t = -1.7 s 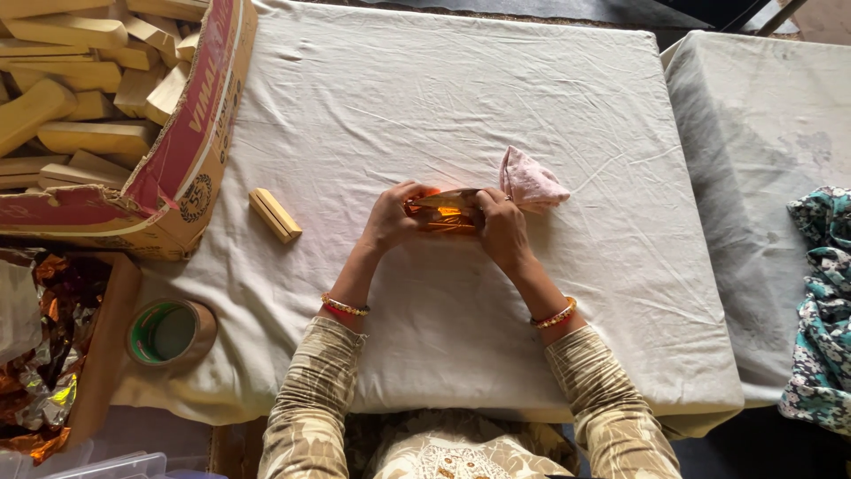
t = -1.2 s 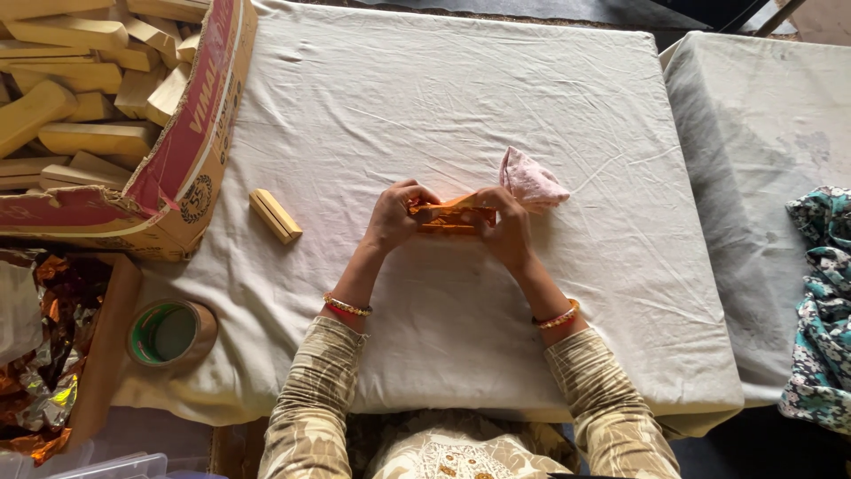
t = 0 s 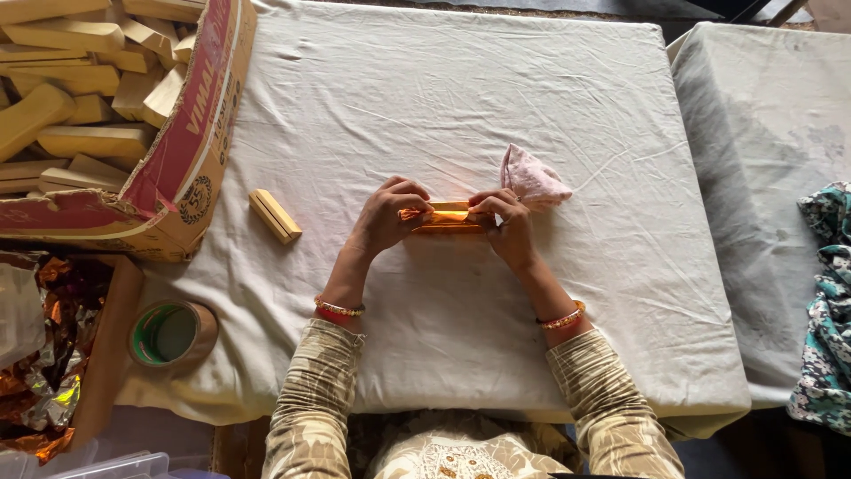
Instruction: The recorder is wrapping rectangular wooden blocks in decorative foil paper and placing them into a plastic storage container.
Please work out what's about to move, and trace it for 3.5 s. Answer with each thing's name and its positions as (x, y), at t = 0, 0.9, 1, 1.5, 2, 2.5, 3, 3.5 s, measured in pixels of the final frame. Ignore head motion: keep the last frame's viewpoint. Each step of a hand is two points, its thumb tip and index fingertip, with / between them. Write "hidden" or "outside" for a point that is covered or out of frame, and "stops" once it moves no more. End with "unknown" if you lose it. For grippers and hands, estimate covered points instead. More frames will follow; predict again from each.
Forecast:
right hand: (472, 213)/(472, 209) (466, 228)/(470, 217) (468, 224)/(469, 216) (464, 224)/(464, 215) (462, 225)/(459, 203) (459, 234)/(456, 204) (467, 230)/(460, 202) (460, 230)/(450, 202)

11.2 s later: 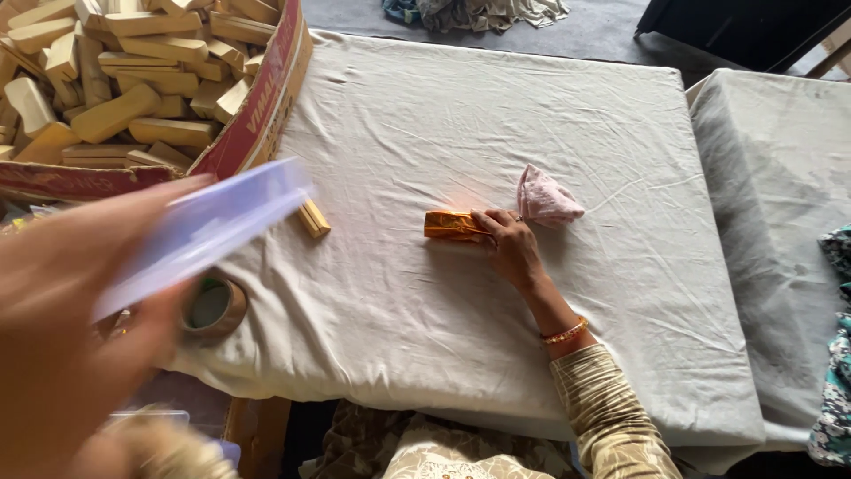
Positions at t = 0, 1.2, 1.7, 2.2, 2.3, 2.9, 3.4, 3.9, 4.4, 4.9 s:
orange and silver foil sheet: (453, 226) (471, 229) (459, 230) (467, 232) (463, 234) (455, 246) (443, 257) (453, 255) (468, 240) (475, 231)
clear plastic hinged container: (206, 233) (456, 182) (456, 182) (463, 186) (470, 184) (453, 184) (449, 174) (455, 184) stops
left hand: (192, 267)/(198, 182) (465, 244)/(469, 217) (447, 201)/(441, 180) (440, 229)/(431, 161) (441, 219)/(439, 173) (434, 192)/(424, 181) (423, 204)/(440, 171) (440, 223)/(436, 179) (440, 229)/(436, 167) (439, 227)/(441, 184)
right hand: (476, 236)/(473, 213) (484, 238)/(475, 213) (484, 241)/(474, 214) (486, 239)/(479, 213) (481, 243)/(475, 215) (470, 253)/(460, 227) (460, 262)/(449, 237) (473, 258)/(461, 235) (481, 251)/(476, 223) (493, 240)/(489, 209)

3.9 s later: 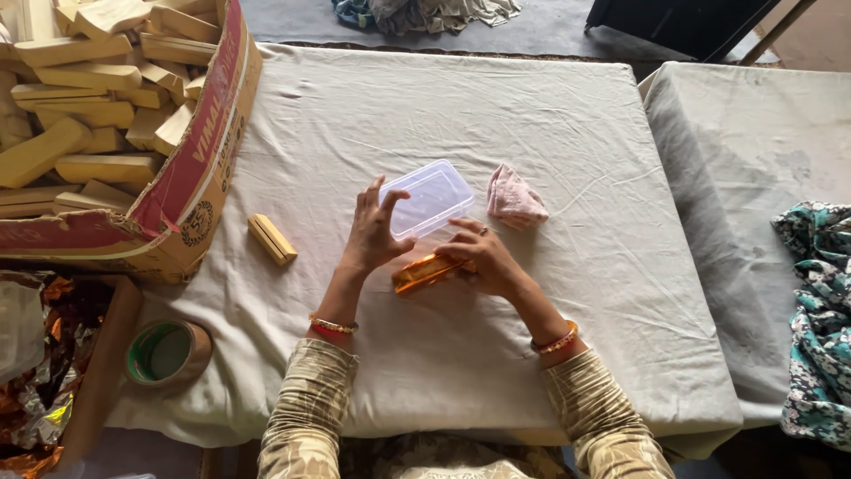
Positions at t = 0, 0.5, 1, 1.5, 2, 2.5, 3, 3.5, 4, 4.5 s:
orange and silver foil sheet: (429, 273) (444, 255) (451, 247) (437, 263) (436, 263) (444, 247) (438, 227) (429, 219) stops
left hand: (413, 239)/(405, 193) (413, 245)/(404, 181) (413, 243)/(410, 199) (380, 192)/(382, 183) (384, 195)/(375, 193) (435, 265)/(444, 232) (433, 238)/(437, 217) (421, 226)/(426, 207) (418, 223)/(417, 212) (417, 213)/(416, 209)
right hand: (451, 273)/(437, 252) (458, 264)/(450, 236) (471, 254)/(464, 223) (454, 269)/(444, 240) (454, 267)/(441, 241) (458, 257)/(448, 230) (459, 239)/(449, 211) (445, 225)/(436, 203) (447, 222)/(432, 204) (442, 211)/(433, 199)

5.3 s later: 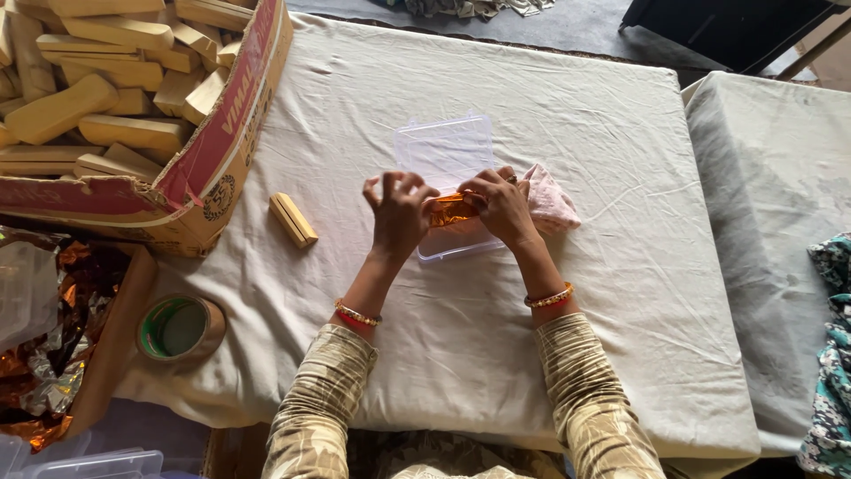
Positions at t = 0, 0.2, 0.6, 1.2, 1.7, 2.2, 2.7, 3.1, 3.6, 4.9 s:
orange and silver foil sheet: (451, 209) (456, 208) (458, 206) (458, 208) (458, 213) (455, 218) (456, 225) (508, 180) (466, 241) (466, 285)
clear plastic hinged container: (449, 189) (449, 189) (449, 189) (449, 189) (449, 189) (449, 189) (449, 189) (453, 204) (405, 148) (402, 147)
left hand: (441, 205)/(436, 197) (452, 226)/(442, 206) (444, 221)/(438, 206) (444, 218)/(439, 208) (449, 228)/(440, 204) (450, 224)/(441, 192) (450, 238)/(448, 211) (430, 224)/(426, 215) (407, 178)/(384, 153) (451, 268)/(465, 238)
right hand: (464, 196)/(462, 192) (464, 197)/(467, 187) (462, 221)/(467, 195) (465, 223)/(468, 189) (469, 220)/(467, 193) (472, 230)/(466, 193) (468, 230)/(462, 205) (523, 199)/(536, 175) (488, 252)/(495, 225) (494, 275)/(490, 263)

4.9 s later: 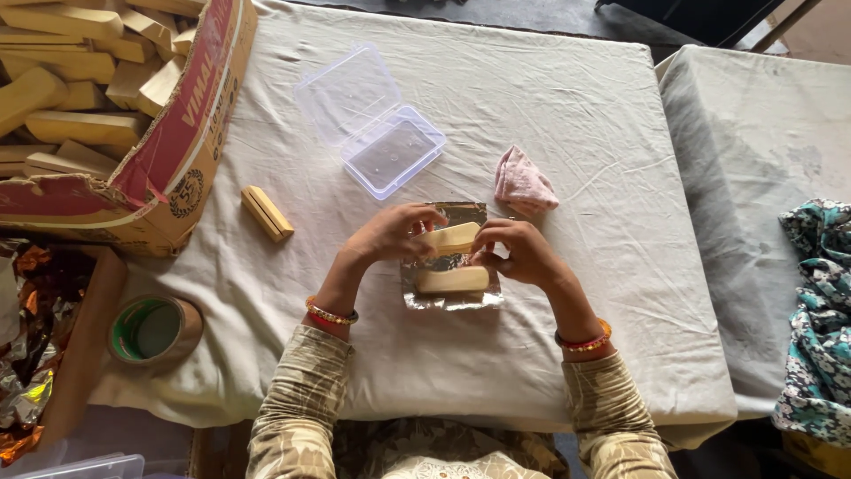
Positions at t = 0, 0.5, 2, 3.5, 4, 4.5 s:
rectangular wooden block: (452, 279) (452, 260) (457, 218) (449, 230) stops
left hand: (433, 255)/(446, 224) (429, 246)/(440, 226) (439, 218)/(439, 216) (424, 246)/(427, 220) (431, 210)/(425, 195) (406, 212)/(406, 211)
right hand: (477, 260)/(473, 249) (464, 276)/(460, 253) (477, 227)/(480, 200) (460, 252)/(459, 213) (469, 232)/(472, 197) (464, 215)/(461, 200)

